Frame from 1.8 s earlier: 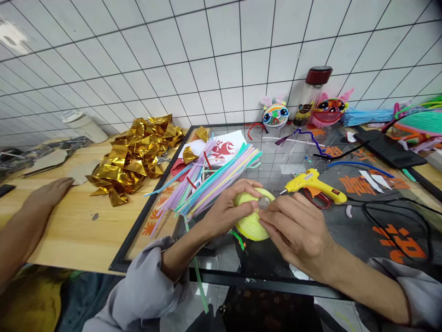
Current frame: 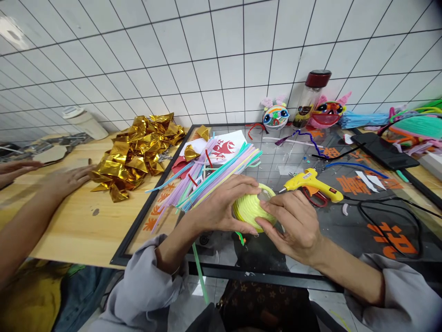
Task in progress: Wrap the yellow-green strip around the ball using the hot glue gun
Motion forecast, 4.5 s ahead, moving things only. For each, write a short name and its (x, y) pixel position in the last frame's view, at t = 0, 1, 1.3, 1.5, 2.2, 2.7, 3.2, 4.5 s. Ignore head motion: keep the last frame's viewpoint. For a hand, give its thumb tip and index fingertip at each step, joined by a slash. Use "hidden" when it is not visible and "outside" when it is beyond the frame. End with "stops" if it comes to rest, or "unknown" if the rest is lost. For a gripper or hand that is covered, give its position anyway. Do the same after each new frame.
yellow-green pipe cleaner strip: (267, 189) (268, 190) (269, 192) (287, 203) (295, 206) (298, 204) (297, 209) (297, 212)
right hand: (259, 217)/(258, 209) (259, 217)/(259, 210) (266, 215)/(263, 204) (304, 194)/(290, 185) (293, 179)/(280, 191) (262, 218)/(258, 185) (259, 219)/(261, 191) (261, 224)/(254, 195)

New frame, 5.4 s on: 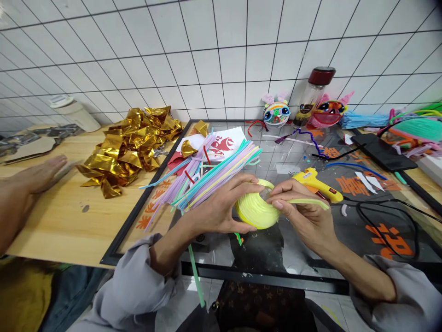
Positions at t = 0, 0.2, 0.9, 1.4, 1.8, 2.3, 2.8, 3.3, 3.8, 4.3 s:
yellow-green pipe cleaner strip: (303, 201) (301, 207) (297, 209) (298, 209) (298, 205) (300, 206) (302, 215) (303, 212) (299, 197) (301, 195)
left hand: (256, 234)/(268, 191) (254, 231)/(267, 193) (251, 230)/(266, 195) (251, 231)/(266, 195) (253, 232)/(266, 193) (254, 233)/(267, 195) (256, 233)/(262, 186) (256, 231)/(270, 190) (256, 229)/(266, 192) (266, 232)/(267, 189)
right hand: (273, 200)/(267, 205) (269, 207)/(264, 207) (279, 201)/(265, 193) (281, 202)/(268, 201) (273, 210)/(267, 194) (260, 217)/(264, 187) (258, 220)/(258, 195) (258, 220)/(256, 195) (265, 214)/(262, 187) (264, 210)/(262, 188)

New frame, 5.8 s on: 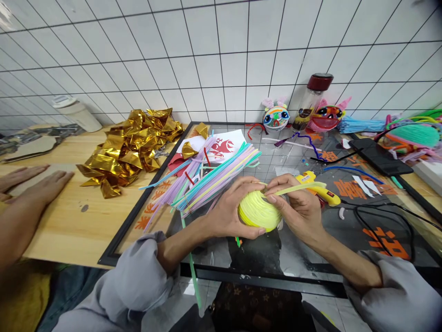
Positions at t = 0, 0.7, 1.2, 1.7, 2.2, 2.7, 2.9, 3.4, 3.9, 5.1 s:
yellow wrapped ball: (260, 209) (261, 209) (256, 204) (254, 202) (255, 202) (256, 204) (258, 207) (259, 208) (261, 211) (255, 201)
yellow-green pipe cleaner strip: (297, 188) (298, 184) (285, 180) (285, 180) (284, 181) (288, 188) (294, 195) (296, 197) (298, 194) (281, 169)
left hand: (264, 233)/(269, 190) (265, 235)/(264, 192) (262, 227)/(256, 187) (261, 225)/(253, 184) (259, 226)/(253, 186) (260, 229)/(257, 189) (261, 232)/(262, 194) (260, 233)/(261, 194) (263, 234)/(266, 186) (262, 221)/(257, 181)
right hand: (266, 196)/(262, 197) (271, 193)/(267, 196) (278, 189)/(270, 198) (272, 202)/(262, 199) (278, 192)/(269, 192) (274, 196)/(268, 196) (276, 198)/(270, 193) (270, 199)/(264, 188) (266, 206)/(257, 194) (287, 179)/(279, 182)

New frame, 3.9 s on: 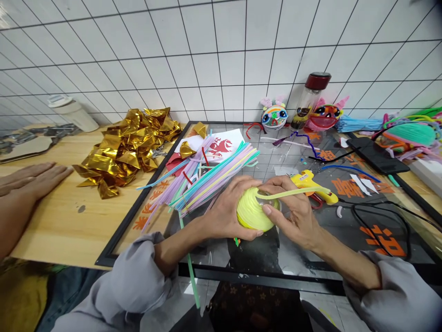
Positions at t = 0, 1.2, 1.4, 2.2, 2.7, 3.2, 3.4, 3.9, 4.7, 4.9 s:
yellow wrapped ball: (258, 209) (253, 200) (243, 185) (246, 186) (253, 193) (257, 197) (257, 197) (258, 200) (258, 203) (257, 204)
yellow-green pipe cleaner strip: (296, 192) (279, 167) (254, 152) (259, 151) (271, 157) (278, 159) (273, 156) (277, 159) (282, 176) (286, 176)
yellow hot glue gun: (310, 183) (310, 183) (310, 183) (300, 182) (302, 162) (294, 168) (292, 167) (295, 168) (298, 170) (298, 171)
left hand: (261, 233)/(263, 185) (260, 219)/(255, 180) (252, 200)/(237, 168) (256, 201)/(241, 167) (263, 210)/(250, 173) (266, 215)/(255, 176) (267, 218)/(256, 177) (267, 222)/(259, 178) (264, 225)/(260, 180) (263, 228)/(262, 182)
right hand: (263, 205)/(255, 192) (285, 178)/(277, 181) (309, 160)/(308, 159) (302, 187)/(312, 191) (304, 173)/(313, 167) (296, 178)/(307, 175) (294, 178)/(304, 174) (294, 179)/(305, 175) (296, 181)/(304, 176) (298, 182)/(303, 177)

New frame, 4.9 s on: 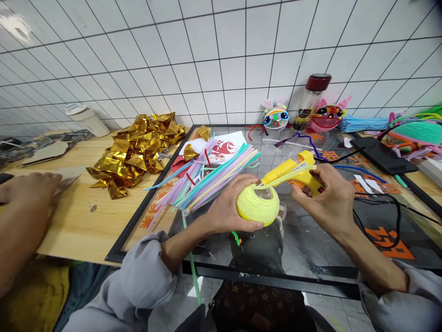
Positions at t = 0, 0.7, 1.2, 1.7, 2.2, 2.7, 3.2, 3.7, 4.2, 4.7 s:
yellow wrapped ball: (258, 205) (256, 207) (257, 208) (256, 210) (257, 215) (257, 214) (258, 213) stops
yellow-green pipe cleaner strip: (286, 177) (289, 181) (292, 184) (292, 194) (293, 194) (294, 197) (292, 187) (295, 195) (281, 177) (292, 184)
yellow hot glue gun: (294, 171) (296, 171) (293, 171) (294, 174) (293, 173) (295, 175) (295, 172) (294, 175) (302, 170) (290, 181)
left hand: (264, 228)/(262, 183) (260, 232)/(262, 185) (259, 236)/(263, 186) (257, 238)/(263, 187) (256, 242)/(263, 191) (256, 243)/(264, 190) (256, 241)/(262, 189) (255, 242)/(264, 190) (256, 238)/(262, 188) (257, 239)/(263, 190)
right hand: (299, 183)/(303, 178) (298, 183)/(304, 179) (298, 184)/(304, 179) (298, 187)/(303, 180) (296, 184)/(302, 178) (299, 184)/(306, 182) (301, 183)/(305, 180) (297, 186)/(304, 183) (300, 182)/(307, 179) (291, 189)/(300, 189)

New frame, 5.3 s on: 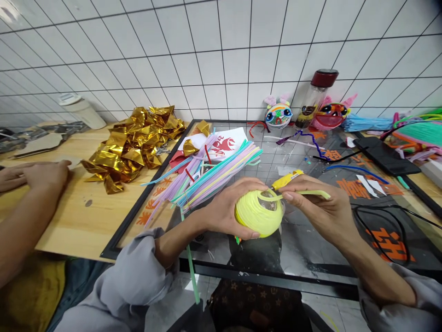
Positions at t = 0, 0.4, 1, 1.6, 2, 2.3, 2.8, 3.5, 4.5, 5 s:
yellow-green pipe cleaner strip: (301, 193) (300, 198) (299, 201) stops
left hand: (261, 244)/(271, 194) (261, 245)/(270, 195) (260, 242)/(270, 194) (260, 241)/(260, 195) (260, 242)/(262, 198) (259, 242)/(264, 199) (258, 239)/(266, 200) (258, 239)/(265, 202) (258, 241)/(268, 205) (258, 240)/(267, 210)
right hand: (282, 194)/(280, 197) (277, 201)/(280, 208) (273, 207)/(276, 213) (271, 207)/(273, 216) (270, 211)/(272, 216) (268, 212)/(270, 216) stops

